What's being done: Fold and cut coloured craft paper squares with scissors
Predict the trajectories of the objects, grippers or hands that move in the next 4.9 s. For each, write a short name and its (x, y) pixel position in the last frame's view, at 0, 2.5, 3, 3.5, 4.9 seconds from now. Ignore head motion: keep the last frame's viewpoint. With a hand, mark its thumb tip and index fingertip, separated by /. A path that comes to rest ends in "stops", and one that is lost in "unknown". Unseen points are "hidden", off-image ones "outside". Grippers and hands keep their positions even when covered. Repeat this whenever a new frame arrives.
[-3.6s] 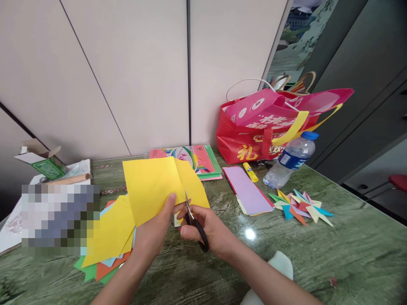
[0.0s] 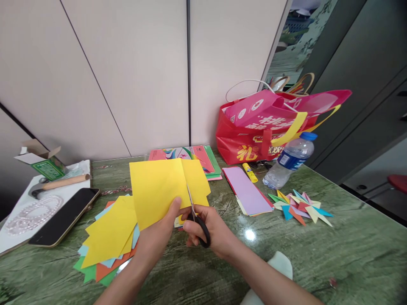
black-handled scissors: (196, 219) (200, 215) (200, 215) (199, 216) (218, 192)
creased yellow paper sheet: (169, 188) (186, 175) (186, 175) (186, 176) (157, 172)
left hand: (175, 197)/(168, 193) (44, 220)/(55, 213) unknown
right hand: (181, 225)/(182, 222) (184, 217)/(191, 213) (183, 217)/(192, 212) (183, 218)/(191, 214) (205, 199)/(207, 195)

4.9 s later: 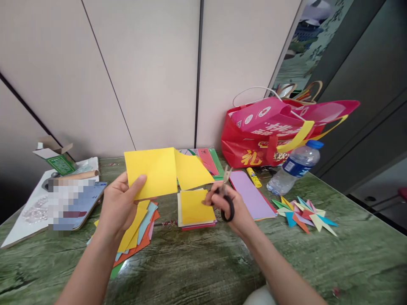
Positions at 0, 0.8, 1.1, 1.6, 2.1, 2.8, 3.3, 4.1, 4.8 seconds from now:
black-handled scissors: (225, 194) (222, 196) (220, 196) (218, 197) (219, 202) (232, 190) (230, 190) (199, 224) (202, 236)
creased yellow paper sheet: (167, 171) (182, 193) (195, 196) (193, 197) (189, 207) (191, 186) (187, 194) (156, 188) (158, 192)
left hand: (149, 176)/(148, 166) (144, 180)/(137, 171) unknown
right hand: (212, 199)/(213, 196) (210, 196)/(216, 194) (209, 196)/(215, 194) (207, 198)/(212, 195) (206, 208)/(211, 198) (220, 188)/(226, 186) (216, 191)/(224, 187) (191, 237)/(183, 215) (207, 260)/(195, 239)

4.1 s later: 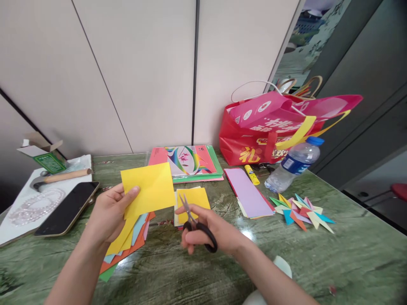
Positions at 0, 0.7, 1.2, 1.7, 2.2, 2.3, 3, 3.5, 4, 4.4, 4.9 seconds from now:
black-handled scissors: (194, 225) (197, 239) (203, 258) (196, 257) (192, 239) (193, 240) (195, 234) (198, 225) (200, 222) stops
creased yellow paper sheet: (149, 188) (151, 192) (161, 200) (167, 207) (171, 190) (171, 190) (168, 193) (174, 196) (177, 197) stops
left hand: (144, 189)/(143, 182) (143, 192)/(144, 184) (149, 197)/(149, 193) (153, 201)/(161, 200) (146, 193)/(150, 190) (146, 194)/(148, 193) (152, 197)/(152, 192) (158, 200)/(159, 194) (160, 202)/(161, 193) (162, 204)/(161, 197) (162, 205)/(163, 199)
right hand: (185, 241)/(177, 216) (202, 266)/(190, 242) (211, 290)/(166, 250) (197, 304)/(165, 238) (191, 249)/(177, 202) (192, 247)/(177, 203) (185, 251)/(177, 200) (182, 239)/(176, 215) (184, 238)/(179, 216) (186, 235)/(182, 217) (185, 233)/(182, 214)

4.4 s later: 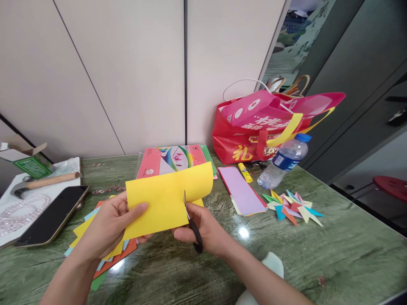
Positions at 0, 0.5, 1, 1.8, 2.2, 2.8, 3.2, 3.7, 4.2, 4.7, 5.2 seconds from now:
black-handled scissors: (191, 223) (192, 221) (185, 233) (182, 253) (185, 256) (184, 258) (184, 255) (182, 254) (182, 254) (182, 254) (187, 256)
creased yellow paper sheet: (169, 198) (168, 199) (169, 201) (152, 241) (147, 250) (146, 251) (148, 248) (146, 248) (146, 247) (146, 247) (149, 250)
left hand: (152, 207)/(151, 200) (152, 208)/(153, 202) (147, 199)/(148, 185) (159, 213)/(153, 224) (159, 216)/(152, 229) (157, 213)/(146, 232) (157, 208)/(148, 226) (158, 206)/(146, 225) (157, 206)/(143, 225) (156, 206)/(145, 225) (159, 207)/(142, 227)
right hand: (175, 239)/(173, 220) (175, 237)/(173, 216) (170, 255)/(167, 235) (171, 289)/(162, 259) (169, 287)/(165, 263) (169, 291)/(165, 263) (169, 290)/(168, 261) (166, 291)/(171, 262) (164, 288)/(171, 263) (162, 281)/(171, 263) (169, 289)/(170, 255)

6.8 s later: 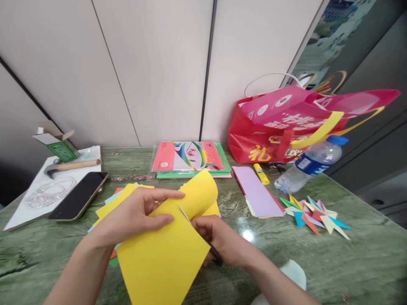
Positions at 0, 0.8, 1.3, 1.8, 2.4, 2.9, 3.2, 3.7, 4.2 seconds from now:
black-handled scissors: (208, 243) (202, 237) (202, 239) (202, 239) (202, 235) (204, 236) (191, 217) (190, 216) (204, 232)
creased yellow paper sheet: (169, 237) (167, 240) (171, 243) (171, 243) (174, 244) (177, 243) stops
left hand: (173, 216)/(182, 198) (174, 215)/(183, 197) (179, 225)/(188, 204) (179, 224)/(189, 200) (179, 223)/(189, 198) (179, 222)/(190, 198) (180, 222)/(190, 198) (181, 224)/(191, 199) (180, 218)/(188, 197)
right hand: (191, 258)/(188, 244) (195, 258)/(192, 247) (186, 262)/(180, 241) (186, 258)/(179, 239) (185, 252)/(182, 239) (186, 252)/(185, 242) (187, 250)/(185, 241) (187, 247)/(186, 242) (190, 247)/(191, 240)

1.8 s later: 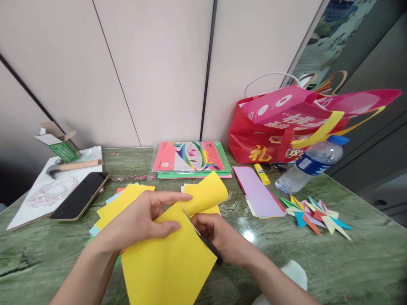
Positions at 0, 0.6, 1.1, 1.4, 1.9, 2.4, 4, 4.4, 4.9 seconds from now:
black-handled scissors: (203, 238) (203, 235) (206, 235) (193, 217) (191, 216) (205, 232) (204, 214) (206, 211) (215, 208)
creased yellow paper sheet: (173, 241) (176, 242) (179, 242) (180, 241) (181, 242) (180, 242) (123, 214) stops
creased yellow paper sheet: (212, 210) (212, 210) (212, 210) (212, 210) (212, 210) hidden (198, 197) (200, 200) (198, 209)
left hand: (181, 224)/(190, 200) (180, 222)/(190, 198) (181, 222)/(191, 198) (181, 221)/(191, 198) (182, 223)/(192, 199) (181, 218)/(189, 197) (127, 195)/(120, 189) (168, 191)/(164, 186) (183, 188)/(194, 204)
right hand: (188, 257)/(180, 238) (186, 251)/(183, 239) (188, 251)/(187, 241) (188, 249)/(186, 241) (188, 247)/(187, 241) (191, 247)/(192, 240) (205, 217)/(197, 211) (208, 216)/(199, 208) (212, 201)/(209, 197)

